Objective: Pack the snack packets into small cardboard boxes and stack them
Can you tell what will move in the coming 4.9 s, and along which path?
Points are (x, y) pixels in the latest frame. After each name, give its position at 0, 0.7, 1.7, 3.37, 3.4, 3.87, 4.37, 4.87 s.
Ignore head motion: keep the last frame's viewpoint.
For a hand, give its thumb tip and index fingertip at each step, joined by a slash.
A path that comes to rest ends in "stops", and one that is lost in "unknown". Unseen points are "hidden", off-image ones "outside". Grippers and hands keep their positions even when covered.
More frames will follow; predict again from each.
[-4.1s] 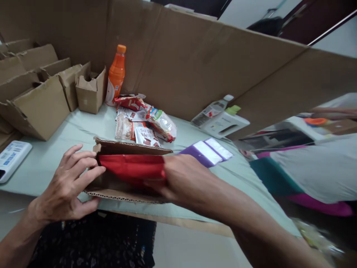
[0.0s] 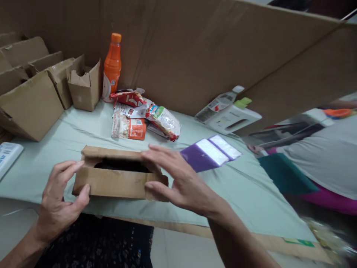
taped cardboard box: (120, 175) (128, 173) (134, 175) (253, 138) stops
purple tissue pack: (204, 156) (204, 156) (204, 156) (204, 156) (204, 156) (179, 152) (174, 151) (175, 150)
long cardboard box: (29, 106) (29, 106) (29, 106) (29, 106) (29, 106) (29, 106) (22, 111) (97, 177)
left hand: (82, 181)/(83, 161) (84, 179)/(98, 167) (90, 178)/(101, 164) (125, 181)/(131, 170) (125, 182)/(131, 170) (88, 160)/(88, 144) (5, 114)/(13, 112) (36, 187)/(52, 198)
right hand: (145, 184)/(136, 159) (201, 157)/(221, 134) (188, 161)/(202, 136) (266, 146)/(297, 138) (265, 148)/(298, 142) (173, 163)/(181, 155) (168, 166)/(177, 161) (170, 162)/(178, 152)

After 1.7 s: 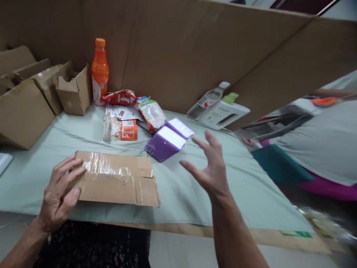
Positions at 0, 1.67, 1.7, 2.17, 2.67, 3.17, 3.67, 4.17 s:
taped cardboard box: (116, 179) (229, 137) stops
purple tissue pack: (165, 144) (165, 144) (165, 144) (172, 153) (170, 151) (166, 149) (169, 149) (136, 167)
long cardboard box: (23, 113) (23, 113) (23, 113) (23, 113) (23, 126) (92, 180) (118, 179) (111, 191)
left hand: (77, 184)/(87, 169) (119, 184)/(124, 172) (119, 184)/(124, 172) (78, 166)/(78, 150) outside (20, 198)/(36, 208) (58, 194)/(77, 196) (66, 196)/(80, 197)
right hand: (177, 160)/(189, 134) (255, 139)/(285, 129) (254, 141)/(285, 132) (166, 162)/(175, 153) (162, 165)/(171, 159) (163, 161)/(171, 150) (167, 152)/(177, 140) (144, 183)/(139, 154)

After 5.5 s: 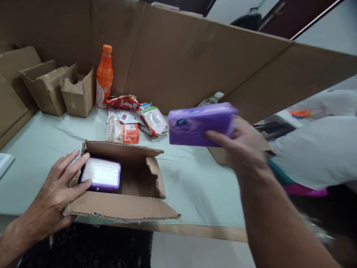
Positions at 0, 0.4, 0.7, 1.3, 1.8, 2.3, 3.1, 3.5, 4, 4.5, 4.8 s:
purple tissue pack: hidden (141, 168) (132, 170) (136, 175) (136, 175) (136, 175) hidden hidden hidden hidden hidden
long cardboard box: (123, 182) (124, 196) (119, 188) (123, 177) (126, 172) (123, 167) (118, 172) (119, 173) (277, 194) (270, 186) (270, 186)
left hand: (74, 195)/(95, 184) (82, 198)/(95, 184) (82, 198)/(94, 183) (84, 195)/(79, 172) (84, 192)/(91, 183) (90, 192)/(92, 192) (88, 182)/(89, 159) (92, 181)/(100, 163) (127, 187)/(133, 176) (104, 178)/(108, 168) (79, 138)/(79, 127)

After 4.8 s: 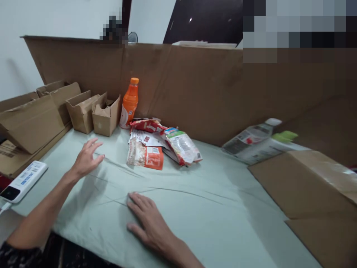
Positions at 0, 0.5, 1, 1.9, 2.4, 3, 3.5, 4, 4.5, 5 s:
small cardboard box with torn flap: (106, 116) (106, 119) (100, 183) (137, 204) (135, 209) (146, 201) (149, 210) (154, 209) (151, 209) (149, 197)
clear and red snack bag: (182, 147) (182, 147) (182, 147) hidden hidden (133, 204) (147, 202) stops
white Super Meal packet: (152, 139) (152, 139) (152, 139) (152, 139) (152, 139) (152, 139) (157, 139) (160, 135) (239, 156) (214, 126)
left hand: (103, 154)/(104, 144) (110, 115)/(107, 114) (59, 187)/(69, 195) (92, 204)/(113, 217) (100, 208)/(113, 215) (97, 209)/(112, 217) (106, 216)/(123, 217) (101, 223)/(137, 199) (107, 217)/(131, 216) (105, 210)/(127, 198)
right hand: (130, 225)/(127, 205) (125, 225)/(121, 204) (157, 189)/(149, 175) unknown

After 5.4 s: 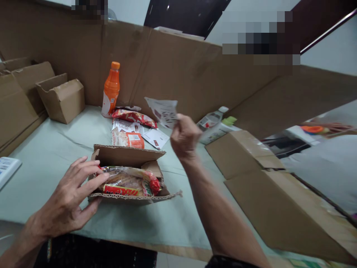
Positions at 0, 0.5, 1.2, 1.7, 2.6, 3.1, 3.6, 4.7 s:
small cardboard box with torn flap: (131, 176) (130, 176) (124, 176) (121, 174) (220, 157) (218, 148) (213, 153) (219, 150)
small cardboard box: (62, 99) (62, 99) (62, 99) (62, 99) (62, 99) (62, 99) (62, 99) (63, 107)
white Super Meal packet: (163, 112) (130, 135) stops
left hand: (94, 190)/(109, 178) (91, 191)/(91, 165) (95, 176)/(101, 161) (92, 177)/(105, 171) (129, 187)/(135, 179) (128, 188)/(132, 181) (130, 201)/(131, 189) (54, 102)/(47, 105)
right hand: (171, 125)/(163, 121) (170, 161)/(161, 157) (148, 187)/(139, 170) (139, 209)/(124, 169) (222, 160)/(235, 145) (217, 150)/(232, 144) (218, 143)/(223, 144) (144, 166)/(143, 159)

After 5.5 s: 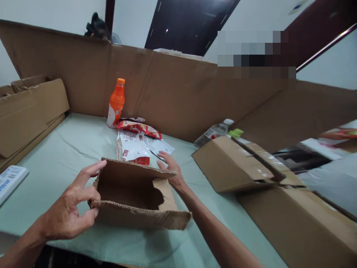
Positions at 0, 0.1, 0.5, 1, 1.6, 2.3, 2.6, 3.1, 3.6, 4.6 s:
small cardboard box: (137, 195) (139, 198) (142, 205) (139, 193) (139, 204) (142, 197) (140, 200) (145, 206) (145, 205) (145, 214)
white Super Meal packet: (134, 147) (134, 147) (134, 147) (134, 147) (134, 147) (134, 147) (134, 147) (134, 142) (191, 123) (131, 193)
red snack packet: (134, 127) (134, 127) (132, 127) (220, 128) (154, 191) (132, 206) (139, 216) stops
left hand: (91, 203)/(94, 213) (92, 203)/(96, 213) (92, 200)/(105, 206) (93, 208)/(107, 210) (96, 210)/(107, 211) (106, 219)/(116, 222) (116, 236)/(127, 226) (110, 225)/(125, 217) (107, 233)/(117, 236) (105, 231)/(118, 219)
right hand: (158, 160)/(154, 154) (153, 148)/(150, 141) (140, 126)/(138, 127) (212, 161)/(195, 150) (174, 188)/(172, 197) (149, 202)/(145, 206) (150, 196)/(141, 199) (133, 160)/(127, 152) (190, 136)/(184, 132) (144, 137)/(139, 135)

